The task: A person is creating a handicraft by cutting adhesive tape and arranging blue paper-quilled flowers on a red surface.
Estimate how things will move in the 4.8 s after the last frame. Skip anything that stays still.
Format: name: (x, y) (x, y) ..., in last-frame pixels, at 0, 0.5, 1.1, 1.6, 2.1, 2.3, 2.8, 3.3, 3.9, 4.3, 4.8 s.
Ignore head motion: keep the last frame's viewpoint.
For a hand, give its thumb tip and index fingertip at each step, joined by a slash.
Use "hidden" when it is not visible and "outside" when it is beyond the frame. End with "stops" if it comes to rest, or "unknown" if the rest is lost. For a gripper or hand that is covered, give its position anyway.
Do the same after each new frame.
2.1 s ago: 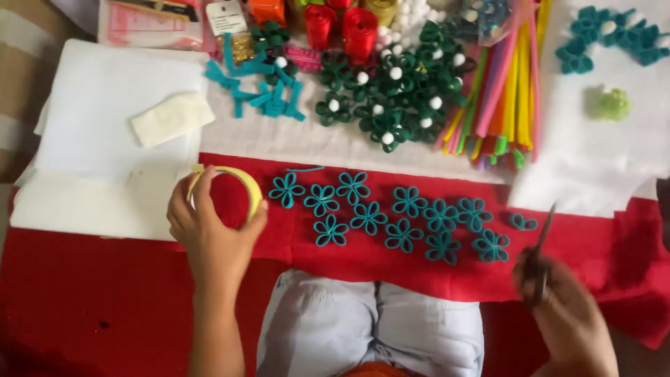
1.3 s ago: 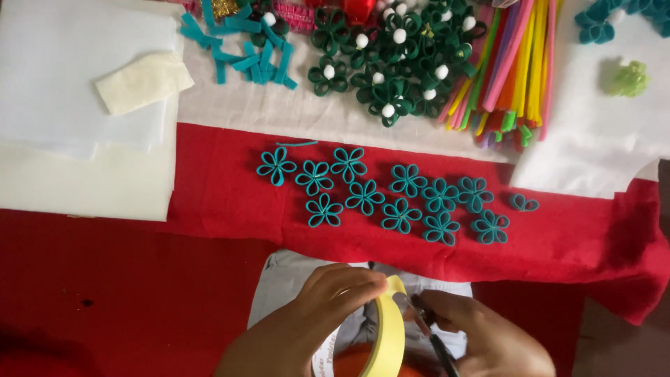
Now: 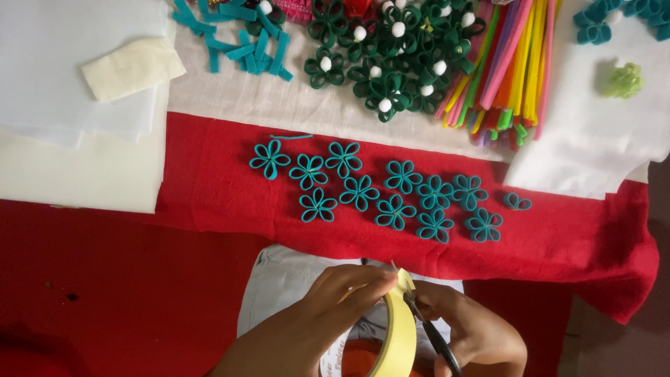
yellow masking tape roll: (371, 340) (369, 341) (368, 342) (369, 342) (354, 344) (336, 340) (337, 340) (335, 344) (329, 345) (303, 308) (202, 166)
black-handled scissors: (423, 319) (423, 318) (419, 314) (422, 315) (431, 323) (448, 319) (452, 318) (456, 317) (446, 318) (442, 308) (404, 280)
small piece of yellow tape: hidden hidden hidden hidden hidden hidden hidden hidden hidden (391, 290) (379, 243)
left hand: (359, 364)/(396, 282) (360, 362)/(392, 281) (370, 372)/(394, 281) (368, 368)/(395, 284) (348, 365)/(381, 300) outside/(373, 286) outside/(375, 289) outside/(377, 293) outside/(371, 291) (275, 362)/(327, 258) (249, 171)/(185, 127)
right hand: outside/(389, 301) (432, 367)/(400, 319) (431, 349)/(398, 312) (436, 359)/(405, 324) outside/(403, 302) (469, 375)/(451, 333) (482, 346)/(471, 325) (487, 337)/(456, 323) (482, 338)/(463, 324) (476, 343)/(433, 301) (399, 332)/(400, 252)

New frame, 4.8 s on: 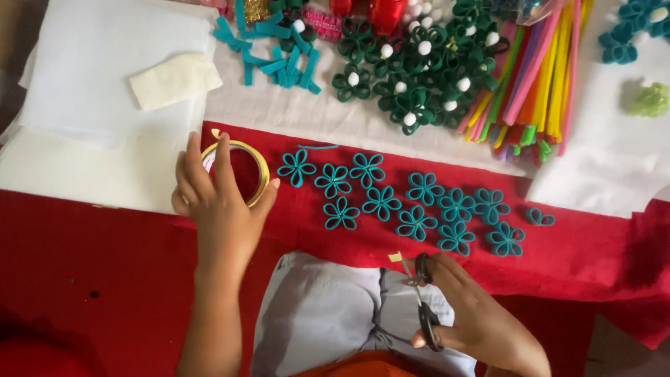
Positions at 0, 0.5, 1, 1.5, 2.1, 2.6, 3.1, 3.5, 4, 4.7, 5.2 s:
black-handled scissors: (419, 293) (414, 288) (647, 250) (602, 244) stops
small piece of yellow tape: (395, 257) (393, 263) hidden hidden (274, 188) (280, 185) (315, 176) (349, 227) (380, 245) (389, 260) (400, 273)
teal craft strip: (317, 146) (317, 146) (317, 146) (317, 146) (301, 141) (359, 134) (467, 239) (418, 268) (399, 294) (409, 294) (411, 315)
left hand: (277, 182)/(225, 139) (387, 278)/(387, 266) (290, 215)/(273, 189) (295, 206)/(275, 190) (284, 204)/(269, 187) (289, 203)/(274, 182) (303, 210)/(310, 174) (347, 265)/(350, 229) (390, 293)/(383, 247) (401, 308)/(391, 259) (402, 324)/(405, 282)
right hand: (412, 346)/(414, 267) (410, 348)/(421, 269) (619, 264)/(622, 265) (503, 196)/(502, 172) (314, 140)/(315, 135) (358, 151)/(362, 128) (464, 250)/(462, 231) (418, 278)/(427, 269) (397, 315)/(401, 302) (405, 308)/(406, 302) (404, 291)/(408, 277)

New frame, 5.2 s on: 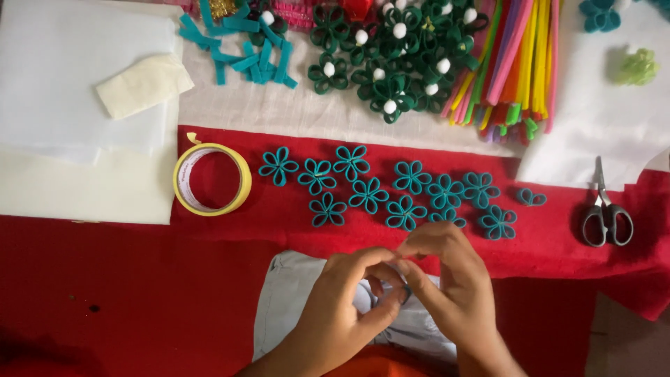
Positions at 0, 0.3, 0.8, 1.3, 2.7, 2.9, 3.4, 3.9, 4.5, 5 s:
small piece of yellow tape: (393, 250) (401, 257) (413, 269) (410, 282) (406, 286) hidden hidden hidden hidden hidden
teal craft strip: (405, 292) (391, 274) (389, 274) (391, 282) (405, 289) (403, 291) (419, 278) (422, 275) (578, 210) (574, 213)
left hand: (398, 302)/(398, 259) (385, 286)/(375, 235) (390, 291)/(391, 270) (390, 298)/(391, 283) (395, 294)/(398, 286) (391, 294)/(393, 284) (389, 302)/(386, 252) (411, 324)/(408, 257) (398, 283)/(407, 258) (422, 297)/(437, 285)
right hand: (399, 268)/(402, 254) (409, 278)/(419, 241) (416, 286)/(425, 260) (413, 292)/(415, 283) (409, 293)/(411, 280) (409, 300)/(411, 283) (427, 288)/(436, 284) (428, 285)/(440, 282) (578, 228)/(580, 234) (575, 230)/(578, 214)

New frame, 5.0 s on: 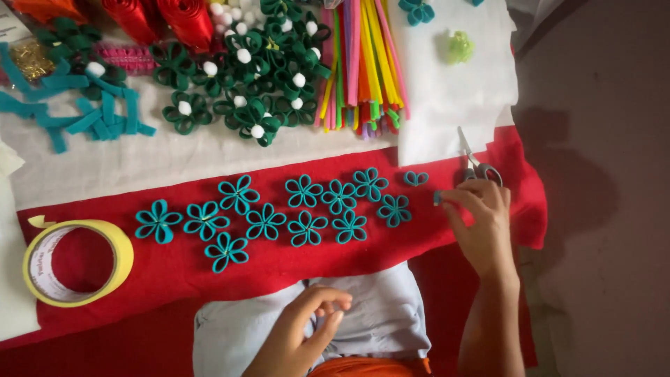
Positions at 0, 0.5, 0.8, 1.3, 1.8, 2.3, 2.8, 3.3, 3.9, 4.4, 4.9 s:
yellow masking tape roll: (77, 263) (77, 263) (77, 263) (77, 263) (88, 270) outside outside outside outside (144, 293) (83, 260)
black-handled scissors: (473, 163) (473, 163) (473, 163) (480, 171) (486, 174) (369, 325) (353, 331) (342, 320) (335, 313) (334, 295) (309, 282)
teal craft strip: (438, 197) (429, 193) (427, 194) (405, 196) stops
small piece of yellow tape: hidden hidden hidden hidden hidden hidden hidden hidden hidden (315, 273) (283, 280)
left hand: (338, 322)/(348, 305) (266, 305)/(267, 281) (271, 304)/(269, 280) (190, 291)/(166, 273) (150, 279)/(39, 263) outside/(188, 340) outside/(249, 340) outside/(270, 337) outside/(266, 341) (184, 322)/(87, 277) (164, 288)/(113, 258)
right hand: (445, 209)/(442, 196) (434, 202)/(434, 194) (430, 201)/(433, 195) (482, 185)/(486, 174) (476, 194)/(490, 184) outside/(333, 332) outside/(323, 331) outside/(313, 314) (343, 361)/(335, 333) (327, 359)/(309, 289) (323, 317)/(313, 265)

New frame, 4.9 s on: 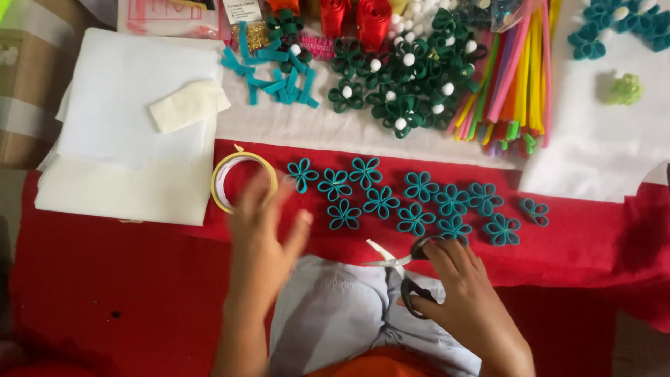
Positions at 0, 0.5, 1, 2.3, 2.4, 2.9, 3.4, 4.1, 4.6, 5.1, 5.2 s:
black-handled scissors: (403, 268) (399, 276) (562, 236) (581, 221) stops
small piece of yellow tape: (385, 254) hidden hidden (292, 212) (289, 212) (297, 207) (327, 213) (393, 227) (399, 236) stops
teal craft strip: hidden hidden hidden hidden hidden hidden (422, 225) (411, 272) (422, 265) (427, 262) (428, 261)
left hand: (307, 218)/(290, 180) (370, 271)/(368, 264) (304, 242)/(300, 212) (291, 216)/(289, 210) (290, 216)/(285, 209) (303, 214)/(297, 208) (302, 225)/(286, 216) (399, 264)/(392, 229) (413, 270)/(394, 238) (419, 274)/(400, 242) (418, 275)/(401, 241)
right hand: (411, 301)/(418, 251) (409, 308)/(412, 257) (557, 250)/(558, 236) (272, 65)/(273, 60) (269, 61)/(270, 52) (271, 55)/(270, 47) (427, 236)/(421, 233) (409, 280)/(407, 267) (426, 274)/(424, 268) (429, 274)/(432, 266) (428, 275)/(432, 266)

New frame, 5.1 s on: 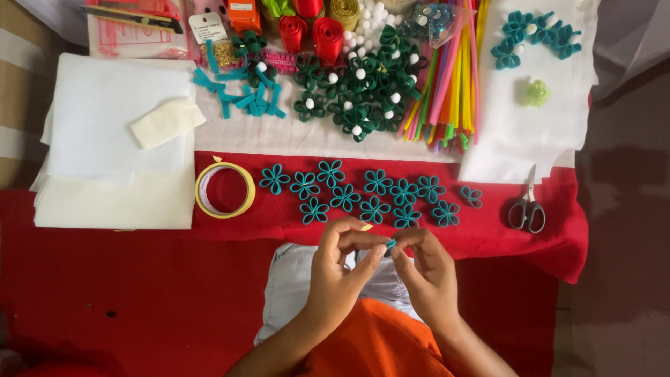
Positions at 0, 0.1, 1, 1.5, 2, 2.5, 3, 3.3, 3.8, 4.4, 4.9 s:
small piece of yellow tape: (366, 227) (366, 226) hidden hidden (395, 269) (398, 266) hidden hidden hidden hidden hidden
teal craft strip: (390, 245) (391, 244) (382, 258) (387, 259) (380, 264) (382, 270) (388, 271) (392, 272) (390, 275) (402, 258) (424, 243)
left hand: (382, 256)/(365, 230) (382, 257)/(366, 228) (375, 267)/(366, 222) (381, 275)/(385, 264) (380, 279)/(379, 262) (382, 283)/(385, 269) (382, 285)/(386, 269) (383, 282)/(387, 269) (379, 279)/(385, 270) (395, 307)/(392, 250) (386, 290)/(376, 237)
right hand: (393, 256)/(396, 248) (393, 256)/(395, 248) (393, 267)/(410, 227) (395, 273)/(419, 241) (405, 275)/(406, 269) (396, 277)/(402, 267) (397, 275)/(408, 267) (393, 277)/(398, 265) (393, 285)/(394, 272) (409, 268)/(418, 267) (430, 251)/(437, 246)

